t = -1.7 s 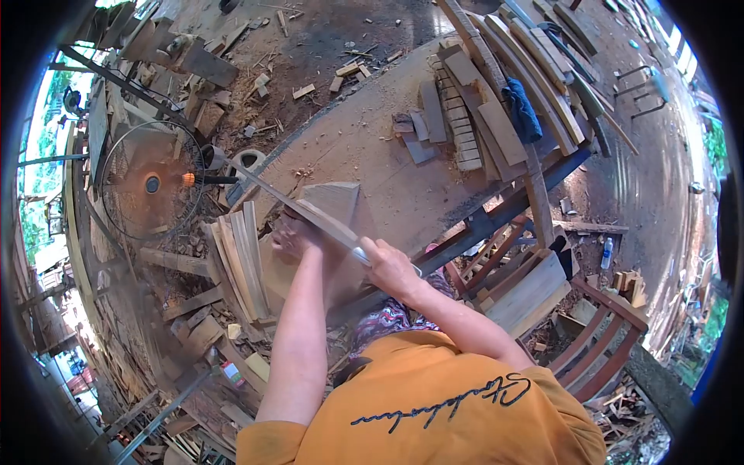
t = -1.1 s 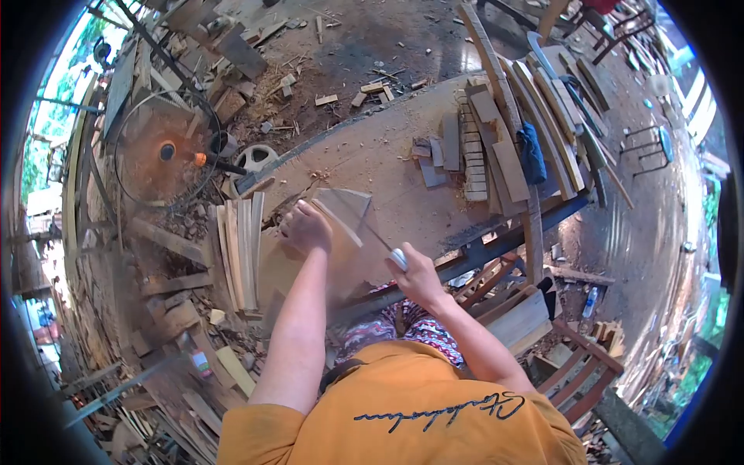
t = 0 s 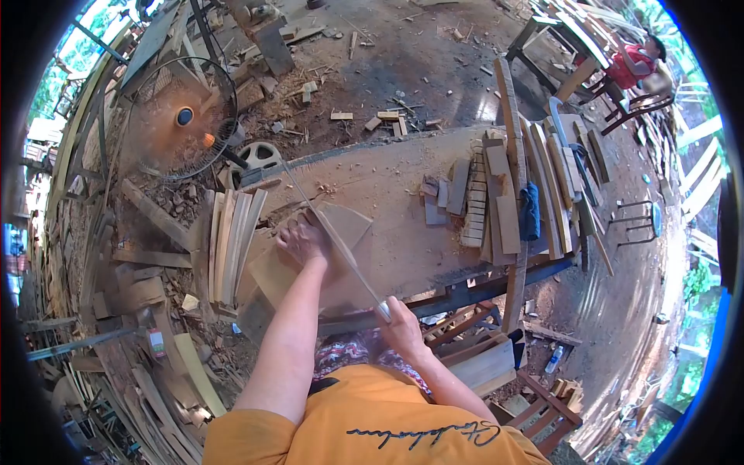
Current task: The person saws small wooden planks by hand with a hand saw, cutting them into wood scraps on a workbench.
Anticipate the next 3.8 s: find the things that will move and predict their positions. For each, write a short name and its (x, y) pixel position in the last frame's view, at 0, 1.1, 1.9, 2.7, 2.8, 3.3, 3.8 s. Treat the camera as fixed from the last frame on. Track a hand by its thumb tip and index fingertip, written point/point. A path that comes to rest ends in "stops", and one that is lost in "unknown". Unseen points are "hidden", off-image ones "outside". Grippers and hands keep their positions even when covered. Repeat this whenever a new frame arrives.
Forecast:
hand saw with white handle: (339, 246) (334, 235) (331, 232) (384, 266) (388, 251) (344, 263) (334, 251)
left hand: (306, 212)/(302, 219) (306, 217)/(302, 222) (306, 222)/(300, 218) (306, 212)/(302, 218) (305, 211)/(303, 219) (296, 218)/(301, 227) (296, 225)/(300, 229)
right hand: (379, 313)/(387, 306) (362, 286)/(373, 283) (361, 286)/(368, 276) (413, 339)/(421, 335) (414, 337)/(423, 333) (375, 319)/(389, 316) (376, 317)/(386, 306)

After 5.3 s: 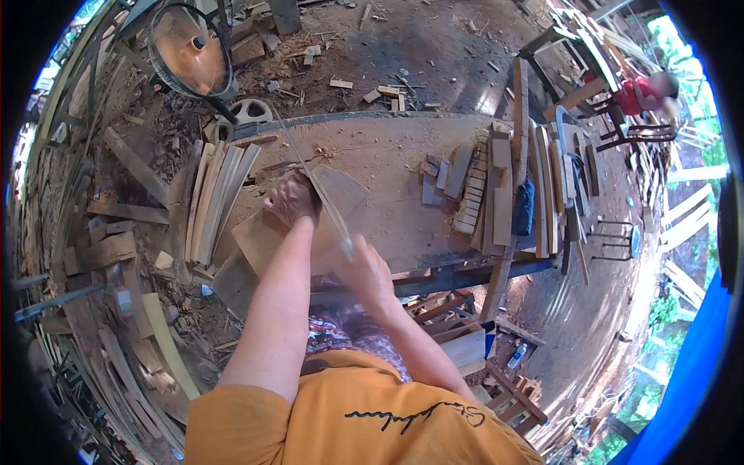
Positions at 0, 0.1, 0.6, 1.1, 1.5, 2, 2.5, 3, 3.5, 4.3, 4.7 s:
hand saw with white handle: (316, 188) (339, 229) (349, 238) (338, 219) (344, 232) (331, 208) (320, 191) (323, 192) (332, 210) (310, 187) (310, 189)
left hand: (295, 177)/(296, 186) (295, 176)/(296, 185) (295, 174)/(297, 184) (294, 174)/(297, 184) (295, 175)/(296, 184) (296, 175)/(296, 183) (295, 175)/(294, 183) (296, 175)/(297, 187) (295, 173)/(296, 186) (299, 183)/(295, 180) (315, 196)/(291, 179)
right hand: (347, 255)/(355, 243) (369, 297)/(376, 285) (376, 302)/(385, 292) (361, 274)/(371, 267) (366, 288)/(376, 279) (351, 261)/(364, 254) (341, 237)/(353, 234) (346, 246)/(357, 241) (354, 261)/(365, 255) (341, 245)/(355, 243) (341, 246)/(356, 240)

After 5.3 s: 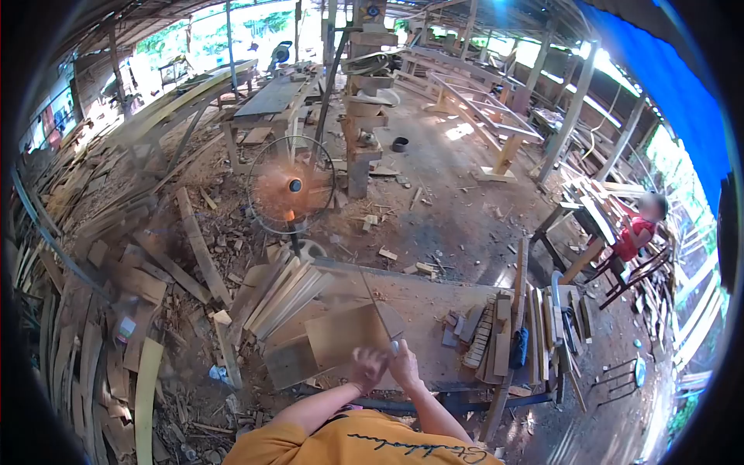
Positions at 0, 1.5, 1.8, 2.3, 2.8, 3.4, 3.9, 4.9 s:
left hand: (387, 366)/(387, 354) (363, 316)/(350, 309) stops

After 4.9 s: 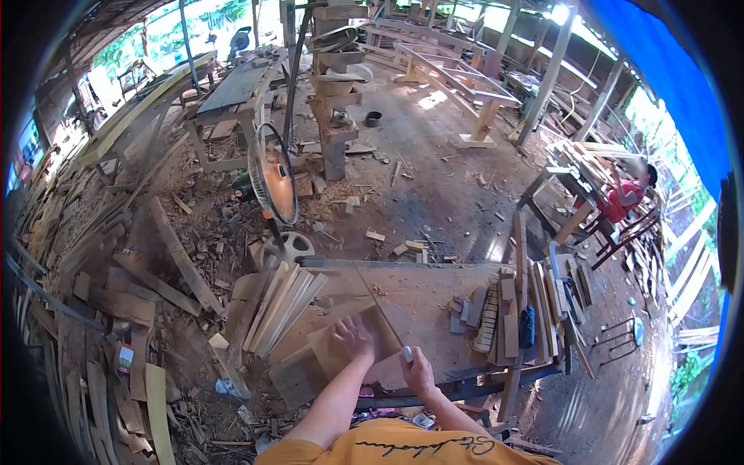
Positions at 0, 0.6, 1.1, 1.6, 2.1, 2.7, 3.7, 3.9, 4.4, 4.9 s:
hand saw with white handle: (384, 314) (381, 312) (381, 309) (381, 307) (378, 302) (404, 342) (406, 346) (384, 306) (385, 309) (394, 324)
left hand: (366, 322)/(353, 315) (375, 319)/(351, 314) (377, 320)/(353, 313) (376, 320)/(353, 312) (368, 301)/(362, 311) stops
right hand: (402, 357)/(410, 354) (401, 358)/(409, 354) (403, 357)/(412, 356) (403, 357)/(412, 354) (403, 355)/(413, 352) (427, 390)/(434, 380) (432, 394)/(439, 385) (410, 359)/(417, 351) (409, 357)/(416, 350) (416, 366)/(423, 361)

